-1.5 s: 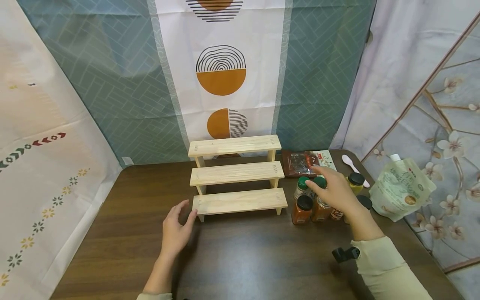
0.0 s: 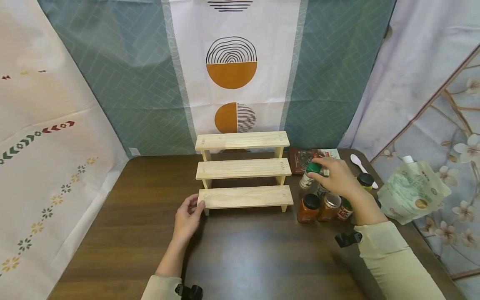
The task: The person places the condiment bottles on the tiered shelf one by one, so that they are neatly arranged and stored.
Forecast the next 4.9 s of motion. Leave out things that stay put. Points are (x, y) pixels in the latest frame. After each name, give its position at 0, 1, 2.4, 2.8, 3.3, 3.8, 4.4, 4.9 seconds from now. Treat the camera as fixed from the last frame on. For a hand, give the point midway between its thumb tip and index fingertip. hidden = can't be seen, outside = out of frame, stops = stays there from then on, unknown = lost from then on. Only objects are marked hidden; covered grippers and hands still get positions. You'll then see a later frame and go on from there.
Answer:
green-capped shaker with beige spice: (310, 176) (300, 150) (256, 136) (244, 128) (229, 128) (218, 128) (212, 127) (212, 127)
right hand: (308, 168) (298, 141) (252, 124) (240, 118) (224, 118) (213, 118) (208, 117) (237, 133)

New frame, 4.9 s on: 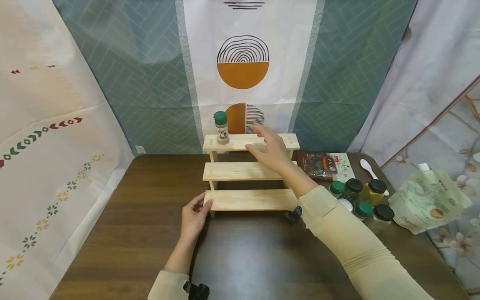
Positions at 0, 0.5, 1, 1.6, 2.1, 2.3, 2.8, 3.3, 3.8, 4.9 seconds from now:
green-capped shaker with white label: (335, 190) (335, 190) (335, 190) (335, 190) (335, 190) (335, 190) (339, 192) (338, 192) (336, 181) (321, 145)
right hand: (247, 135) (282, 148) (310, 159) (325, 169) (331, 174) (333, 176) (333, 183) (331, 186) (331, 173) (313, 133)

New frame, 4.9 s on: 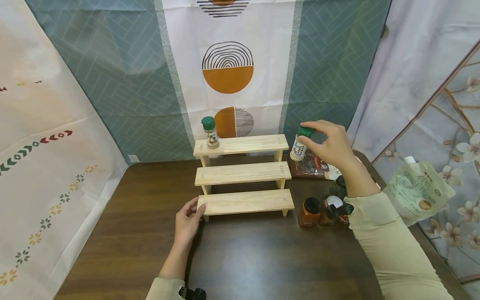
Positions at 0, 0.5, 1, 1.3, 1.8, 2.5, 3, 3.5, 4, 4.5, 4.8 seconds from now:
green-capped shaker with white label: (301, 144) (290, 138) (275, 132) (264, 131) (252, 129) (239, 131) stops
right hand: (298, 132) (287, 125) (271, 121) (259, 119) (247, 117) (233, 121) (253, 131) (279, 145) (310, 155) (334, 165) (336, 178)

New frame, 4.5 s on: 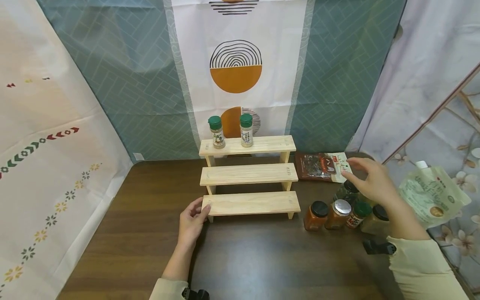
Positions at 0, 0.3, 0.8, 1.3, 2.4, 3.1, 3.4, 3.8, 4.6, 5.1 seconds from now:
black-lidded jar of green herbs: (346, 193) (346, 193) (348, 191) (346, 187) (309, 136) (284, 132) (280, 130) stops
right hand: (342, 168) (344, 181) (344, 186) (344, 178) (307, 125) (281, 121) (276, 118) (272, 117) (293, 122) (314, 141)

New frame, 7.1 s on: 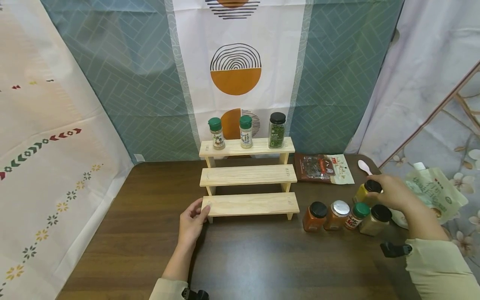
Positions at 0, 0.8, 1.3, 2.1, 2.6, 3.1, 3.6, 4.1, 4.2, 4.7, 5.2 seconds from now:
black-lidded jar of yellow powder: (367, 193) (357, 184) (342, 175) (311, 166) (287, 165) (266, 166) (249, 163) (238, 164) (235, 164) (224, 165) (217, 165)
right hand: (364, 187) (354, 174) (341, 165) (309, 155) (283, 154) (260, 154) (241, 150) (230, 152) (227, 152) (214, 154) (207, 154)

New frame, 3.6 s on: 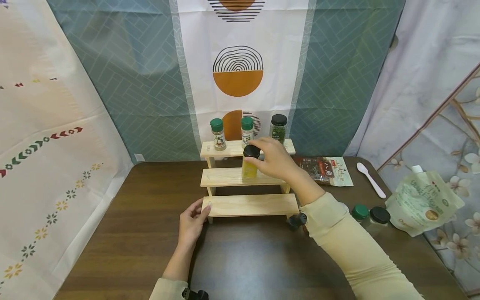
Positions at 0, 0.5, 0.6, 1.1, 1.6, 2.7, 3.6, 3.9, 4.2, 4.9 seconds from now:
black-lidded jar of yellow powder: (251, 163) (240, 165) (237, 165) (225, 166) (218, 166) stops
black-lidded jar of red-orange powder: (317, 215) (317, 215) (317, 215) (317, 215) (317, 215) (317, 215) (317, 215) (317, 215) (317, 217) (311, 186)
right hand: (243, 150) (232, 152) (229, 152) (216, 154) (209, 155) (273, 179) (307, 197) (310, 210) (311, 211) (308, 175)

